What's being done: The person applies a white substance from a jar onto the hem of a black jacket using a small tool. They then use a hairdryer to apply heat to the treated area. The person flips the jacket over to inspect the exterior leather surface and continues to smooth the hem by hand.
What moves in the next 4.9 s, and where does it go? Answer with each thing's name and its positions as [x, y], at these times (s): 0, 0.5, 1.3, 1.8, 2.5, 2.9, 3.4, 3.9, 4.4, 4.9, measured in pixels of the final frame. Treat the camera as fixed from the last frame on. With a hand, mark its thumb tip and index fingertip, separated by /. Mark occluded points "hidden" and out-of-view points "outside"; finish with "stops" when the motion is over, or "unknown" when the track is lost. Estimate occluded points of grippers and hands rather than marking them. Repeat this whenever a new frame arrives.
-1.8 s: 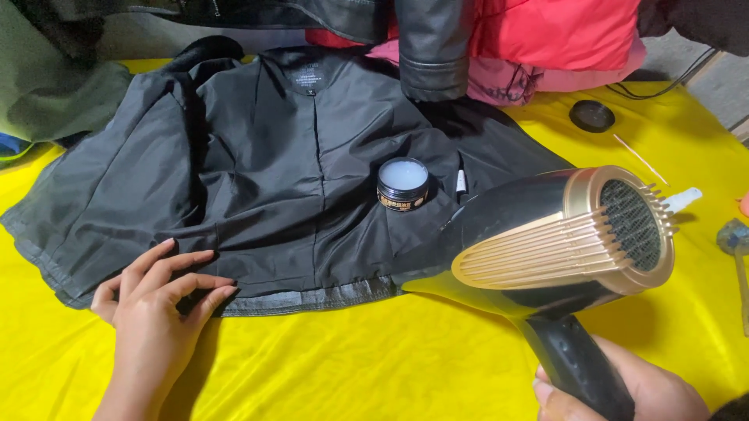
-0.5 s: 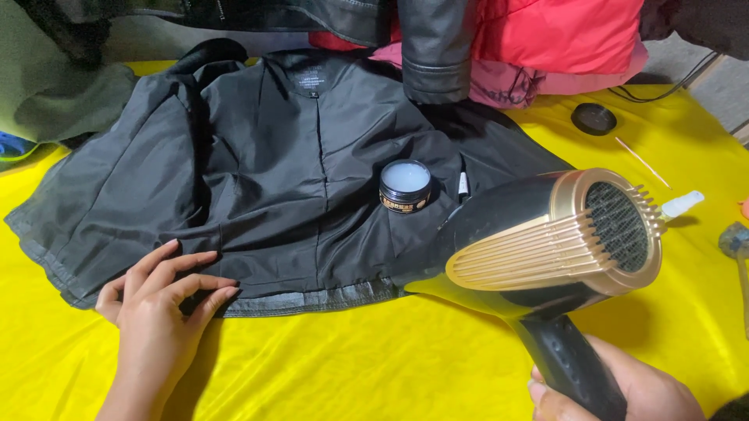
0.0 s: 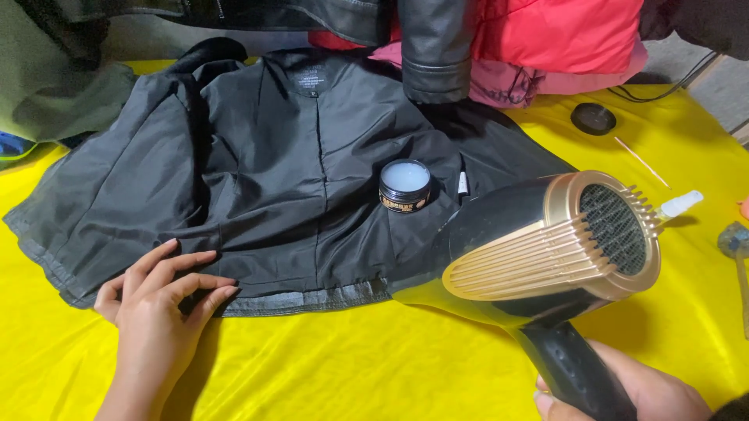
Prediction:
black and gold hairdryer: [536, 263] [528, 262] [522, 264] [516, 268] [531, 263] stops
right hand: [513, 374]/[524, 376] [520, 352]/[530, 358] [522, 345]/[532, 358] [524, 339]/[534, 357] [542, 328]/[550, 353] [533, 328]/[540, 356] [542, 318]/[547, 352] [544, 319]/[547, 358] [544, 316]/[546, 360] [548, 320]/[547, 369]

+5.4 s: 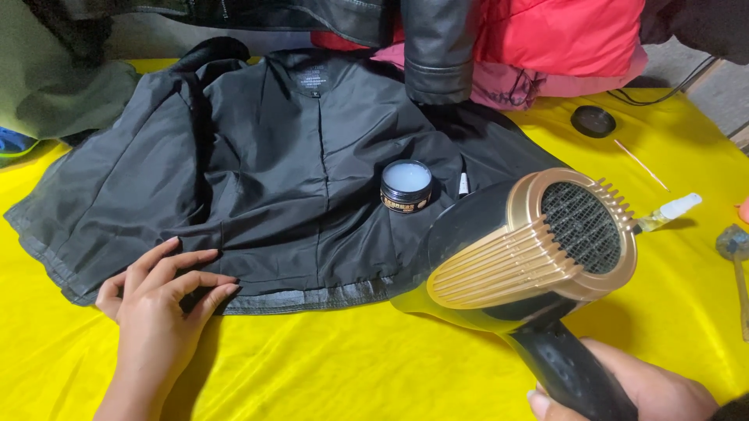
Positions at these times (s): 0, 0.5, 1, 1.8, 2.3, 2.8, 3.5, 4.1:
black and gold hairdryer: [522, 263] [536, 258] [550, 250] [378, 226] outside outside [16, 289] [16, 289]
left hand: [228, 285]/[227, 280] [228, 285]/[225, 279] [229, 286]/[226, 278] [270, 368]/[285, 310] outside [116, 419]/[92, 307] [372, 325]/[371, 299] [367, 318]/[367, 301]
right hand: [547, 323]/[543, 376] [579, 373]/[568, 398] [577, 351]/[623, 340] [342, 362]/[324, 316] [410, 324]/[407, 291] [408, 334]/[412, 288] [401, 328]/[405, 286] [449, 303]/[445, 270]

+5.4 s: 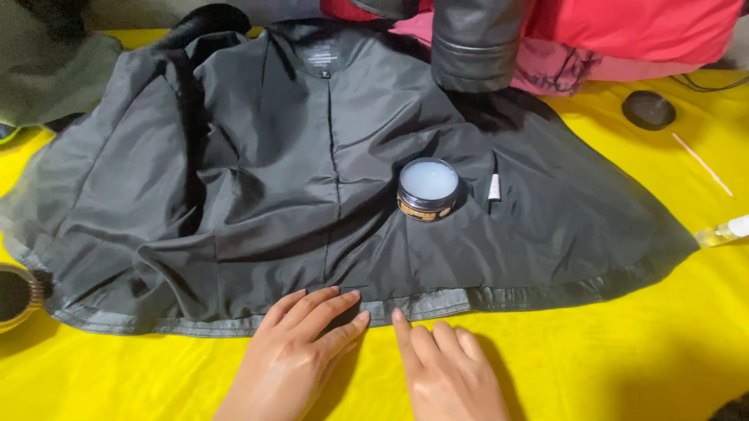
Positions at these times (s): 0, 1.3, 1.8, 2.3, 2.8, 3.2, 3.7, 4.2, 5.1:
left hand: [353, 343]/[366, 319] [361, 332]/[372, 311] [354, 325]/[361, 313] [354, 323]/[364, 304] [364, 296]/[369, 280] [373, 295]/[376, 295] [410, 286]/[401, 276] [406, 271]/[397, 263] [388, 260]/[390, 264]
right hand: [401, 374]/[396, 310] [453, 311]/[416, 273] [441, 313]/[426, 288] [536, 293]/[526, 263] [448, 293]/[434, 270] [450, 285]/[447, 281] [439, 278]/[436, 270] [435, 276]/[433, 271] [430, 265]/[423, 261]

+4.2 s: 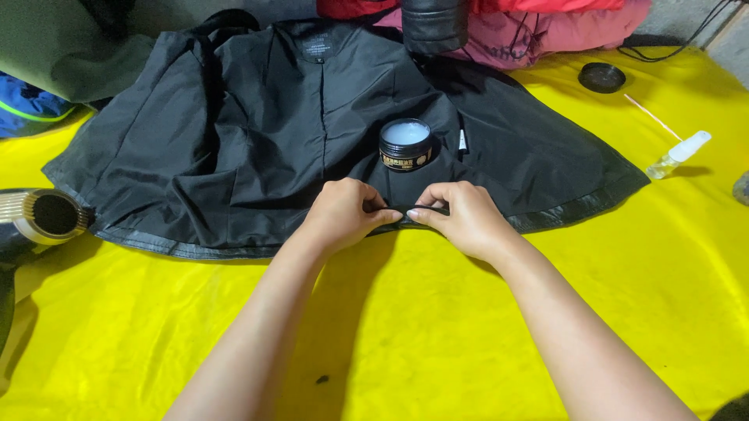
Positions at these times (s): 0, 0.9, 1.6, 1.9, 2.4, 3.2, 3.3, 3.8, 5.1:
left hand: [392, 212]/[385, 209] [374, 197]/[377, 205] [383, 210]/[382, 215] [380, 209]/[379, 214] [376, 210]/[376, 213] [364, 278]/[373, 238] [364, 288]/[368, 254] [380, 241]/[386, 220] [381, 206]/[385, 214]
right hand: [416, 211]/[415, 211] [410, 197]/[405, 199] [397, 203]/[406, 208] [398, 201]/[404, 207] [405, 200]/[404, 204] [456, 253]/[420, 219] [454, 259]/[421, 234] [418, 230]/[410, 218] [395, 196]/[398, 213]

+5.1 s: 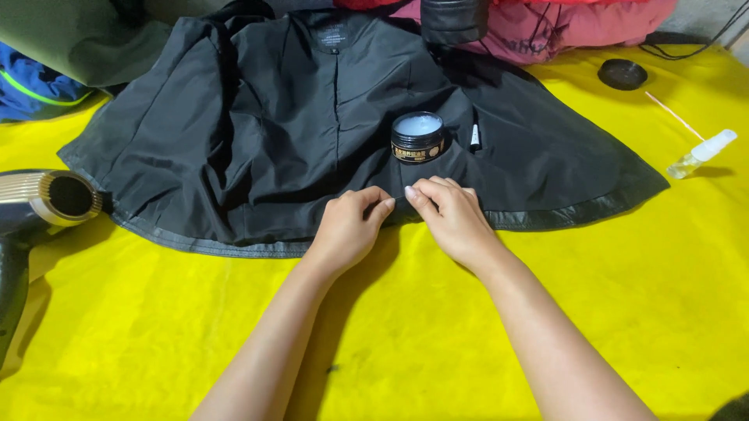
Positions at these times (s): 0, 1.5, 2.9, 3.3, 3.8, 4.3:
open black jar of wax: [417, 137] [417, 137] [417, 137] [417, 137] [417, 137] [434, 127]
left hand: [393, 201]/[396, 209] [386, 201]/[391, 204] [378, 284]/[395, 241] [381, 272]/[381, 221] [435, 293]/[430, 230] [429, 276]/[427, 237]
right hand: [407, 190]/[410, 208] [399, 188]/[403, 208] [445, 264]/[426, 230] [408, 275]/[396, 221] [418, 167]/[476, 79] [420, 146]/[459, 92]

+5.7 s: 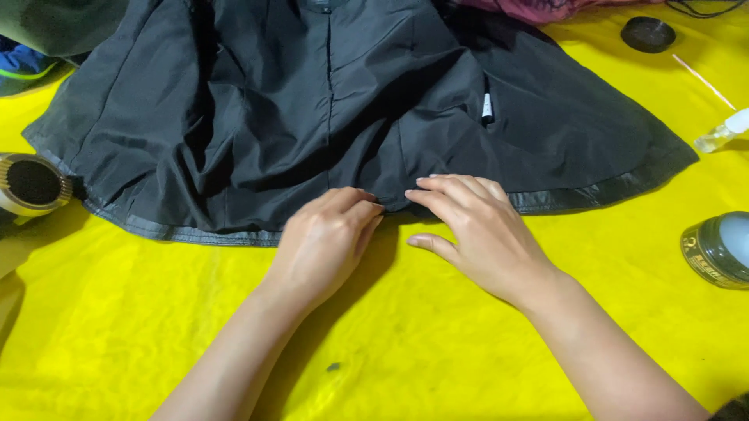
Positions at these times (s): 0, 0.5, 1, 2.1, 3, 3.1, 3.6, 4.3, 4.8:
black and gold hairdryer: [22, 189] [10, 192] outside stops
right hand: [415, 238]/[411, 195] [442, 200]/[440, 194] [447, 188]/[440, 186] [399, 188]/[407, 203] [393, 190]/[407, 210] [404, 182]/[412, 198] [523, 241]/[497, 244] [545, 258]/[562, 216] [574, 208]/[638, 176]

